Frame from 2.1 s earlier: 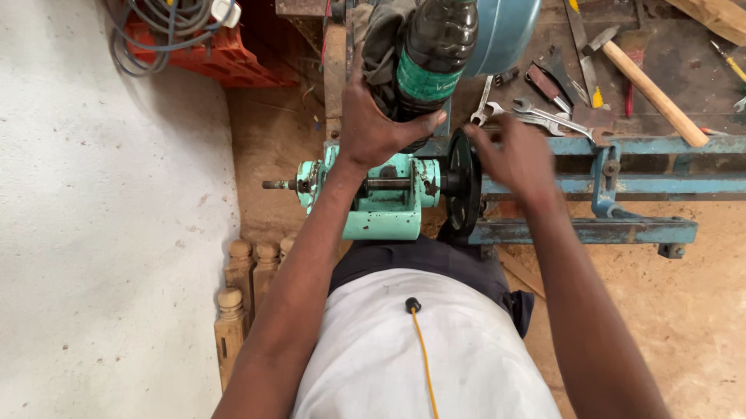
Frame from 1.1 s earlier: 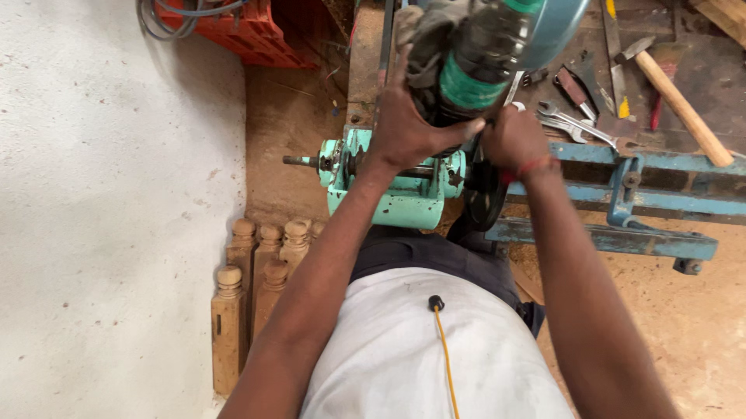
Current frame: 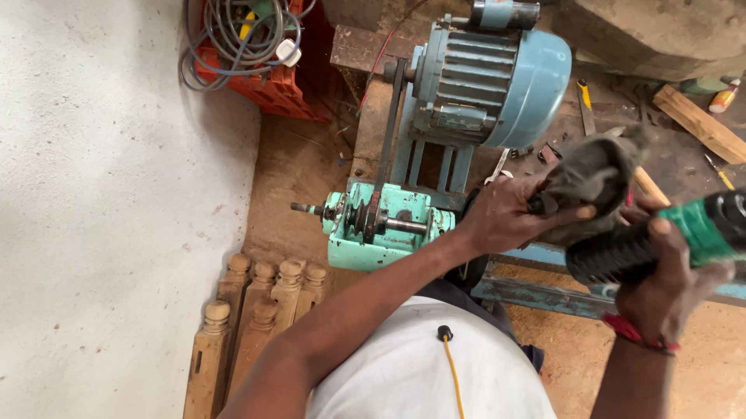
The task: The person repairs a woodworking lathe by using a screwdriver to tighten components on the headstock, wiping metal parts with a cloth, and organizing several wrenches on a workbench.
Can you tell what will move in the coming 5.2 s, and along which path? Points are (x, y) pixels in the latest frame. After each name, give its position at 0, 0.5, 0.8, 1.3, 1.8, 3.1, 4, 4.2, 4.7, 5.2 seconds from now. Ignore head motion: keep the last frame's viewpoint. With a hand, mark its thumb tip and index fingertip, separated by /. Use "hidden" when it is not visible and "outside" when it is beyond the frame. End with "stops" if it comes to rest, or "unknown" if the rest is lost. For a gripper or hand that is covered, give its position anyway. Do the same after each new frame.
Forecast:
dark plastic bottle with green cap: (670, 239) (621, 249) (636, 230) (629, 215) (615, 203) (690, 228) (728, 260) outside outside outside
dark grey cloth: (589, 180) (610, 177) (575, 190) (593, 166) (582, 155) (656, 172) (636, 209) (629, 215) (664, 242) (689, 252)
black drive belt: (388, 145) (388, 145) (388, 145) (391, 129) (394, 131) (395, 148) stops
left hand: (573, 220)/(576, 199) (596, 229)/(587, 220) (519, 200)/(536, 191) (389, 160)/(391, 161) (395, 161)/(392, 160) (366, 117)/(367, 126) (649, 218)/(619, 193) (639, 202)/(600, 186) (683, 243)/(658, 223) (698, 268)/(677, 235)
right hand: (655, 229)/(668, 218) (584, 253)/(619, 220) (583, 232)/(611, 228) (598, 211)/(619, 215) (587, 204)/(606, 204) (647, 213)/(672, 214) (696, 270)/(714, 246) outside outside outside

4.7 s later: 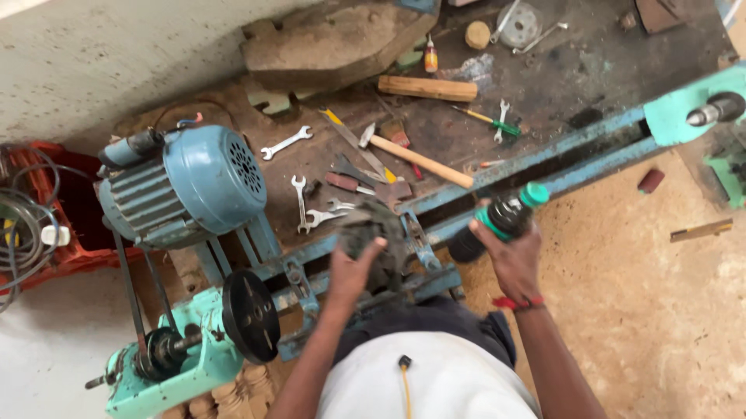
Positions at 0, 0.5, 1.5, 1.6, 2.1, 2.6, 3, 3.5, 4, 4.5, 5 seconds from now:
dark plastic bottle with green cap: (497, 222) (500, 143) (452, 82) stops
dark grey cloth: (375, 242) (430, 219) (443, 215) (437, 207) (457, 186) (464, 184) (461, 197) (457, 200) (454, 203) (456, 202) (461, 200)
left hand: (381, 238)/(369, 224) (442, 230)/(416, 209) (452, 223)/(423, 209) (447, 206)/(424, 207) (430, 175)/(439, 174) (439, 164)/(447, 164) (433, 180)/(443, 177) (432, 180)/(435, 175) (439, 178)/(436, 177) (434, 177)/(440, 183) (435, 190)/(439, 183)
right hand: (470, 223)/(486, 201) (487, 143)/(504, 127) (465, 97)/(477, 76) (469, 112)/(465, 106) (455, 157)/(451, 162) (465, 197)/(440, 159) (462, 213)/(442, 179) (456, 208)/(441, 184) (451, 207)/(437, 187) (456, 213)/(436, 181) (457, 201)/(440, 178)

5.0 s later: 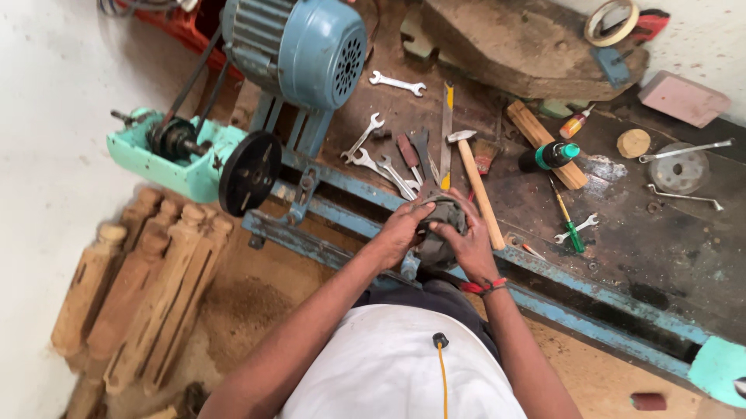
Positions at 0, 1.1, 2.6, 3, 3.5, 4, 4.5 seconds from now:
dark grey cloth: (439, 230) (338, 163) (273, 96) (265, 118) (225, 124) (217, 129) (220, 130)
left hand: (430, 204)/(440, 203) (338, 186)/(339, 200) (337, 163)/(329, 172) (324, 169)/(320, 177) (123, 105)/(97, 121) (87, 112)/(85, 120) (105, 115)/(111, 129)
right hand: (434, 226)/(441, 198) (332, 162)/(336, 141) (263, 104)/(258, 93) (261, 113)/(256, 111) (235, 136)/(225, 114) (220, 138)/(212, 113) (219, 146)/(217, 128)

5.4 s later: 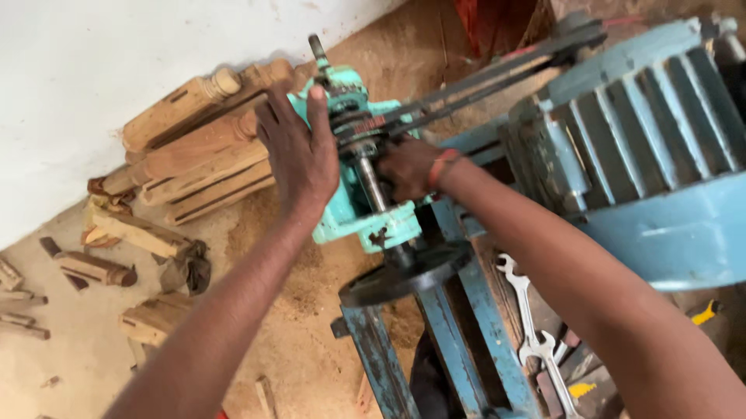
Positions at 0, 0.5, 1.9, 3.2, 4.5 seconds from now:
dark grey cloth: (390, 165) (389, 160) (410, 225) (367, 226) (513, 353)
left hand: (319, 90)/(295, 83) (318, 103)/(291, 90) (311, 124)/(294, 108) (309, 129)/(300, 110) unknown
right hand: (398, 197)/(396, 181) (396, 205)/(392, 185) (392, 247)/(379, 213) (360, 230)/(377, 231) (509, 359)/(512, 344)

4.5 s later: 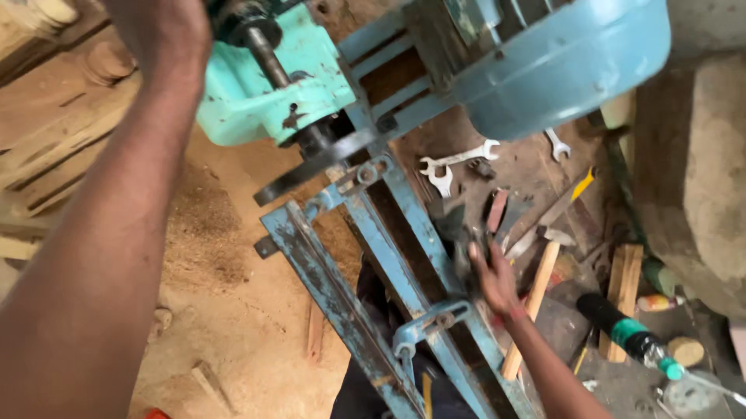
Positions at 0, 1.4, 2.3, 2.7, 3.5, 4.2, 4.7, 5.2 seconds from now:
dark grey cloth: (463, 242) (449, 216) (469, 267) (457, 203) (507, 316) (580, 364) (592, 408) outside
wooden-handled hammer: (534, 297) (534, 297) (534, 297) (534, 297) (573, 324) (598, 338) stops
right hand: (458, 247)/(462, 235) (380, 249)/(372, 223) (438, 295)/(428, 270) (444, 201)/(473, 174) (499, 334)/(513, 330) (627, 390)/(615, 363) outside/(613, 417) outside

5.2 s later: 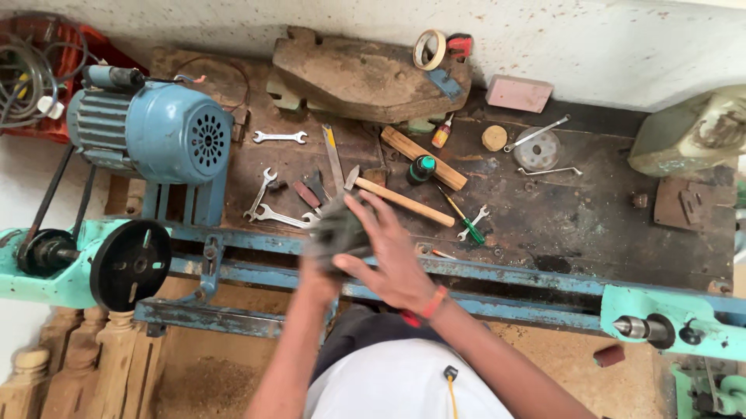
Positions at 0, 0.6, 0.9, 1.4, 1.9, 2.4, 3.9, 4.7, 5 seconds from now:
dark grey cloth: (340, 233) (382, 244) (382, 253) (439, 229) (444, 234) (395, 259) (388, 256) stops
small silver open-end wrench: (473, 223) (473, 223) (473, 223) (473, 223) (473, 223) (473, 223) (495, 220) (514, 178) (514, 197)
thin offset ring wrench: (550, 171) (550, 171) (550, 171) (550, 171) (550, 171) (550, 171) (550, 171) (500, 186) (501, 186)
left hand: (336, 233)/(348, 216) (394, 265)/(398, 217) (385, 273)/(406, 240) (432, 240)/(440, 202) (451, 245)/(435, 235) (387, 276)/(382, 246) (387, 252)/(370, 247) (390, 254)/(371, 246) (392, 252)/(372, 241)
right hand: (341, 249)/(354, 208) (379, 233)/(378, 236) (368, 247)/(377, 264) (480, 224)/(468, 220) (458, 257)/(464, 251) (482, 254)/(480, 253) (493, 214)/(498, 214) (505, 178)/(508, 181) (506, 202)/(514, 197)

